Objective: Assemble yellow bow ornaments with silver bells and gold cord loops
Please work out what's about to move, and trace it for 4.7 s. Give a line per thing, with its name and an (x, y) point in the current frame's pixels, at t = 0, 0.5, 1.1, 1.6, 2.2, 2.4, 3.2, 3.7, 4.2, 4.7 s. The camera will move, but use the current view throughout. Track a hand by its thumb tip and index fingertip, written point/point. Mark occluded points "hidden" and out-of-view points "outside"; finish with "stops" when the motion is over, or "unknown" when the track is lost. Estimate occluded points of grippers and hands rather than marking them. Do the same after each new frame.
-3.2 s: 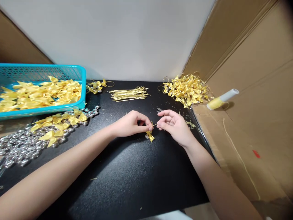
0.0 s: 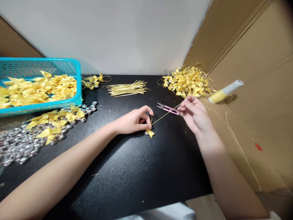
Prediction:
thin gold cord with needle: (167, 114) (169, 113) (168, 114) (169, 113) (169, 114) (169, 114) (172, 114) (174, 114) (168, 111) (156, 101)
left hand: (152, 127)/(152, 119) (151, 127)/(152, 119) (150, 129)/(151, 119) (149, 129)/(151, 120) (150, 129)/(150, 120) (150, 130)/(150, 121) (150, 130)/(147, 121) (149, 130)/(146, 120) (150, 128)/(146, 121) (151, 129)/(151, 128)
right hand: (182, 100)/(188, 100) (189, 97)/(195, 98) (190, 95)/(196, 98) (193, 96)/(198, 97) (198, 93)/(204, 96) (197, 93)/(204, 97) (208, 91)/(216, 95) (210, 92)/(220, 95) (201, 82)/(210, 84) (160, 80)/(163, 78)

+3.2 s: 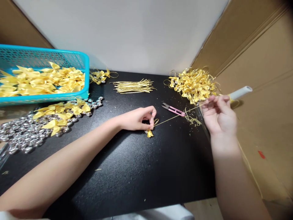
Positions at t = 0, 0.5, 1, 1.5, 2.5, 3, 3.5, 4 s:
yellow bow ornament with silver bell: (149, 133) (150, 132) (151, 132) (153, 132) (155, 131) stops
thin gold cord with needle: (179, 115) (181, 115) (175, 112) (163, 101) (156, 104) stops
pink thread snips: (174, 109) (174, 109) (174, 109) (174, 109) (171, 109) (172, 111) (170, 118) (162, 130)
left hand: (155, 129)/(152, 120) (154, 129)/(152, 119) (155, 127)/(152, 120) (155, 128)/(156, 127) (151, 127)/(160, 128) (152, 128)/(161, 127) stops
right hand: (217, 95)/(225, 99) (219, 96)/(229, 100) (211, 85)/(221, 88) (168, 80)/(170, 78) (170, 117)/(172, 113) (173, 113)/(175, 114) (174, 122)/(173, 123) (166, 133)/(166, 136)

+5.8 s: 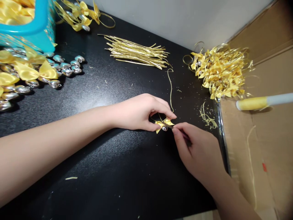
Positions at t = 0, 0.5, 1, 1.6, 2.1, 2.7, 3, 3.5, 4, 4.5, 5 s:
yellow bow ornament with silver bell: (164, 125) (164, 125) (165, 126) (165, 126) (170, 124) (188, 124) (194, 124) (192, 124) (191, 125) (193, 129) (188, 132)
thin gold cord with needle: (171, 89) (171, 89) (173, 82) (170, 94) stops
pink thread snips: (174, 128) (178, 129) (193, 106) (191, 104) (196, 109) stops
left hand: (161, 125)/(179, 123) (161, 125)/(180, 121) (159, 96)/(173, 90) (157, 118)/(148, 115) (173, 121)/(168, 124) (180, 123)/(175, 125) (180, 129)/(181, 129) (174, 129)/(183, 133) (176, 130)/(182, 132) (177, 131)/(181, 131) (182, 127)/(177, 129)
right hand: (175, 130)/(173, 135) (182, 130)/(179, 134) (192, 109)/(192, 105) (183, 115)/(181, 107) (166, 125)/(164, 125) (192, 132)/(183, 133) (192, 135)/(198, 133) (199, 128)/(195, 134) (191, 131)/(197, 133) (200, 132)/(198, 141) (199, 127)/(196, 144)

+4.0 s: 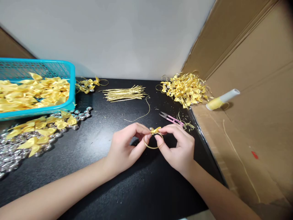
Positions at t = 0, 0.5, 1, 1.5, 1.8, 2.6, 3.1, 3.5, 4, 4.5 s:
yellow bow ornament with silver bell: (155, 131) (156, 133) (156, 136) (156, 137) (156, 139) (156, 137) (158, 136) (157, 135) (155, 133) (155, 133)
left hand: (149, 137)/(150, 137) (149, 137)/(150, 136) (151, 134)/(148, 136) (151, 138)/(151, 141) (153, 141)/(154, 142) (153, 133)/(153, 138) (153, 139)/(151, 141) (151, 138)/(152, 139) (149, 134)/(149, 136) (150, 136)/(149, 138)
right hand: (158, 135)/(159, 135) (163, 134)/(162, 140) (164, 131)/(166, 143) (163, 132)/(165, 143) (163, 133)/(164, 146) (161, 129)/(165, 141) (162, 131)/(164, 140) (161, 131)/(163, 141) (160, 133)/(163, 140) (158, 131)/(162, 139)

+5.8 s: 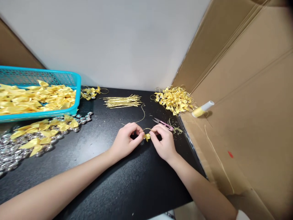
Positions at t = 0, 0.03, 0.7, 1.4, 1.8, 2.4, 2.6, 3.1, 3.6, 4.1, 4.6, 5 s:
yellow bow ornament with silver bell: (147, 137) (147, 137) (169, 91) hidden hidden hidden hidden hidden hidden hidden hidden hidden
thin gold cord with needle: (142, 119) (142, 119) (142, 119) (142, 119) (130, 126) (130, 141) (130, 147) (133, 142) (133, 138) (139, 128) (140, 135) (140, 134)
left hand: (143, 133)/(141, 136) (143, 132)/(142, 136) (140, 129)/(140, 132) (140, 136)/(142, 138) (149, 159)/(148, 160) (142, 147)/(143, 145) (135, 133)/(141, 126) (126, 124)/(130, 123) (131, 128)/(134, 128) (142, 132)/(138, 142) (141, 134)/(135, 144) (141, 134)/(135, 143)
right hand: (151, 132)/(151, 138) (150, 133)/(151, 139) (164, 84)/(164, 84) (145, 100)/(145, 100) (133, 128)/(133, 124) unknown

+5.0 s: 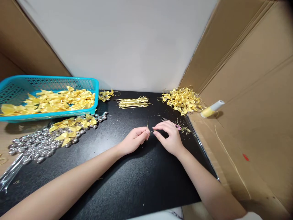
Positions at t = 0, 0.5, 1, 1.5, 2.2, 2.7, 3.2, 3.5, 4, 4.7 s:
thin gold cord with needle: (150, 131) (148, 125) (148, 125) (147, 126) (149, 127) (148, 130) (149, 130) (151, 134) (153, 129) (157, 131)
left hand: (151, 131)/(144, 140) (150, 129)/(152, 134) (152, 131)/(154, 132) (153, 136)/(154, 139) (149, 132)/(148, 138) (147, 134)/(146, 139) (149, 133)/(145, 138) (150, 126)/(148, 133) (149, 130)/(138, 135) (157, 136)/(157, 140)
right hand: (156, 130)/(153, 130) (153, 132)/(153, 136) (153, 133)/(154, 137) (154, 132)/(153, 135) (151, 135)/(152, 138) (152, 133)/(152, 137) (153, 131)/(152, 135) (155, 130)/(154, 133) (161, 126)/(164, 124) (157, 131)/(160, 130)

